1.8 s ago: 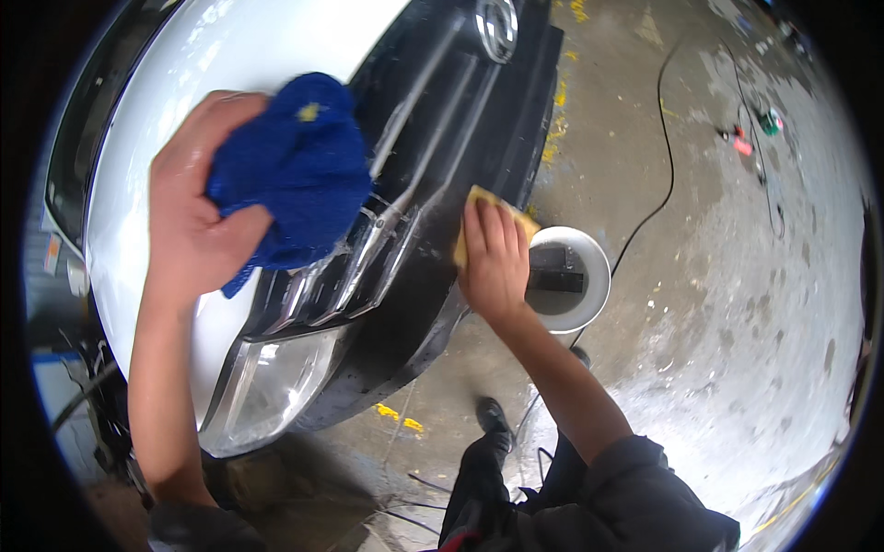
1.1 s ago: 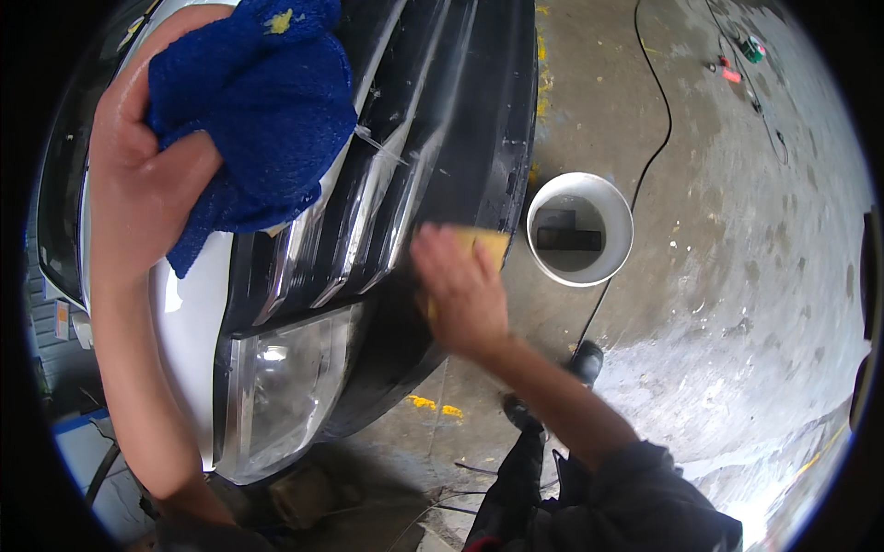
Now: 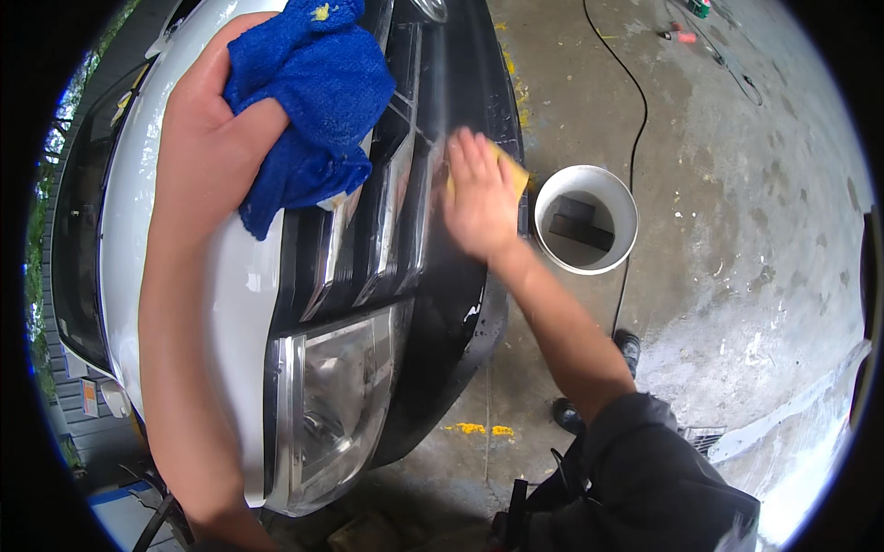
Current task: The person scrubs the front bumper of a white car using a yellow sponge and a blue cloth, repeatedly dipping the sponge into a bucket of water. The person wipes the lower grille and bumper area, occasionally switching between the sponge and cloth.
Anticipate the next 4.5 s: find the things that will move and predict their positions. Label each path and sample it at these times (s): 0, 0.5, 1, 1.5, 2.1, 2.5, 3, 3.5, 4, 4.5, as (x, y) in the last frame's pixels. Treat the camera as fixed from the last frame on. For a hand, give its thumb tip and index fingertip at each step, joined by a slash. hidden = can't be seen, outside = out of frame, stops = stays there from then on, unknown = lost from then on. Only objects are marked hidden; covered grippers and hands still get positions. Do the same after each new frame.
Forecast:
blue cloth: (309, 108) (287, 133) (268, 126) (250, 118) (217, 142) (190, 141) (172, 134) (179, 123) (182, 132) (185, 142)
yellow and black sanding sponge pad: (490, 177) (469, 251) (491, 280) (482, 224) (487, 244) (489, 272) (499, 315) (501, 275) (498, 270) (493, 281)
left hand: (277, 97)/(289, 29) (255, 129)/(272, 62) (246, 114)/(232, 59) (233, 100)/(221, 52) (197, 122)/(185, 77) (172, 122)/(159, 86) (150, 112)/(148, 85) (166, 101)/(161, 74) unknown
right hand: (443, 186)/(457, 140) (442, 252)/(457, 202) (444, 282)/(481, 233) (444, 213)/(490, 174) (438, 241)/(478, 195) (445, 261)/(481, 224) (459, 303)/(490, 267) (473, 245)/(495, 228) (454, 249)/(493, 222) (450, 277)/(483, 233)

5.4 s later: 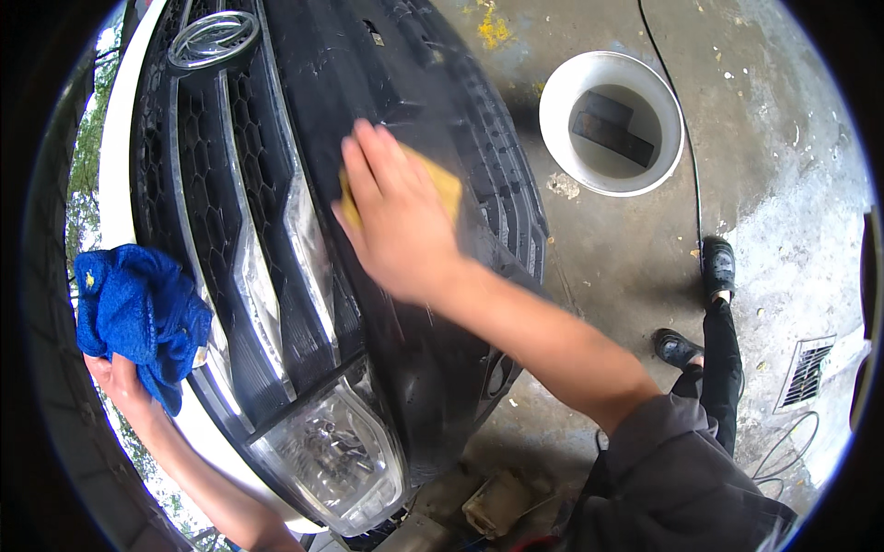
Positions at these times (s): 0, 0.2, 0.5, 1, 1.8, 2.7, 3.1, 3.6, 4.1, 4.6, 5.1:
blue cloth: (141, 317) (141, 336) (137, 327) (136, 341) (133, 344) (133, 362) (134, 363) (131, 375) (126, 402) (125, 426) (128, 456)
yellow and black sanding sponge pad: (403, 189) (447, 282) (451, 229) (474, 305) (426, 198) (435, 224) (467, 289) (451, 219) (455, 200) (448, 166) (429, 132)
left hand: (117, 327)/(101, 292) (121, 346)/(101, 312) (119, 339)/(100, 306) (118, 348)/(102, 315) (113, 348)/(95, 311) (106, 356)/(91, 329) (100, 359)/(90, 326) (106, 365)/(92, 337) (117, 387)/(99, 363) (111, 419)/(90, 396) (114, 434)/(91, 405)
right hand: (343, 210)/(355, 145) (383, 308)/(402, 232) (386, 204)/(422, 155) (411, 305)/(444, 251) (374, 209)/(369, 161) (394, 245)/(396, 189) (398, 308)/(432, 235) (393, 201)/(435, 159) (419, 224)/(423, 166) (426, 192)/(412, 138) (417, 168)/(385, 111)

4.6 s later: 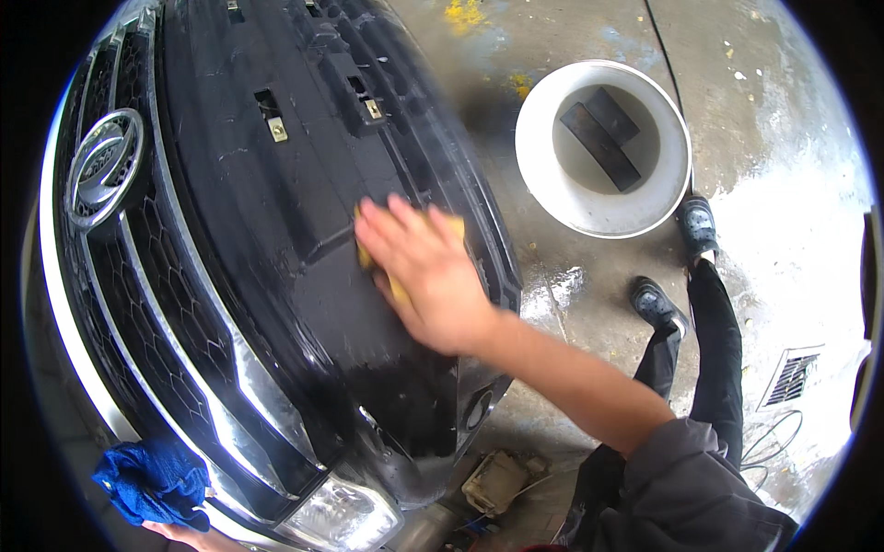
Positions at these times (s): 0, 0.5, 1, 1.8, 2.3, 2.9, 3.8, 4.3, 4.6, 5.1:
blue cloth: (155, 483) (162, 503) (147, 484) (135, 467) (136, 467) (159, 469) (613, 163) (619, 150) stops
yellow and black sanding sponge pad: (410, 253) (385, 204) (456, 363) (459, 393) (399, 297) (441, 395) (593, 66) (544, 53) (523, 2) (540, 95)
left hand: (151, 501)/(127, 485) (160, 519)/(134, 500) (143, 511)/(120, 487) (130, 488)/(110, 473) (138, 491)/(116, 481) (160, 486)/(135, 478) (614, 186)/(588, 161) (645, 112)/(644, 123) (565, 75)/(583, 96) (399, 364)/(343, 357)
right hand: (388, 282)/(363, 224) (375, 252)/(326, 189) (411, 390)/(425, 327) (409, 413)/(432, 359) (331, 309)/(354, 240) (400, 418)/(382, 370) (578, 51)/(596, 70) (528, 29)/(528, 46) outside (515, 78)/(516, 85)

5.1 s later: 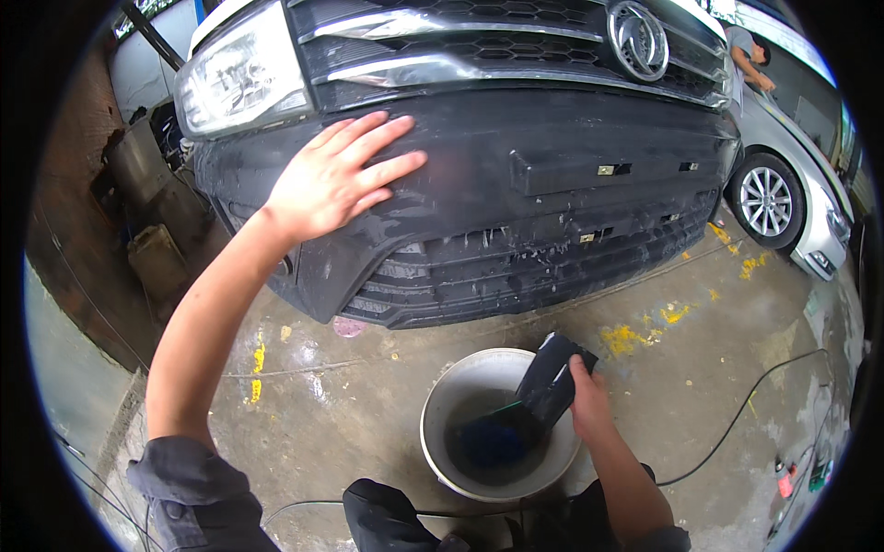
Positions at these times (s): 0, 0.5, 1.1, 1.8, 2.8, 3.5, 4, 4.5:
yellow and black sanding sponge pad: (555, 377) (507, 362) (492, 382) (546, 330) (457, 188) (426, 180) (472, 189) (387, 203)
left hand: (382, 196)/(419, 151) (480, 385)/(477, 354) (490, 395)/(495, 388) (485, 351)/(491, 355) (489, 394)/(489, 391) stops
right hand: (574, 357)/(564, 359) (509, 353)/(505, 346) (490, 375)/(484, 372) (544, 322)/(517, 327) (429, 212)/(451, 149) (402, 193)/(415, 131) (433, 208)/(472, 143) (388, 224)/(363, 173)

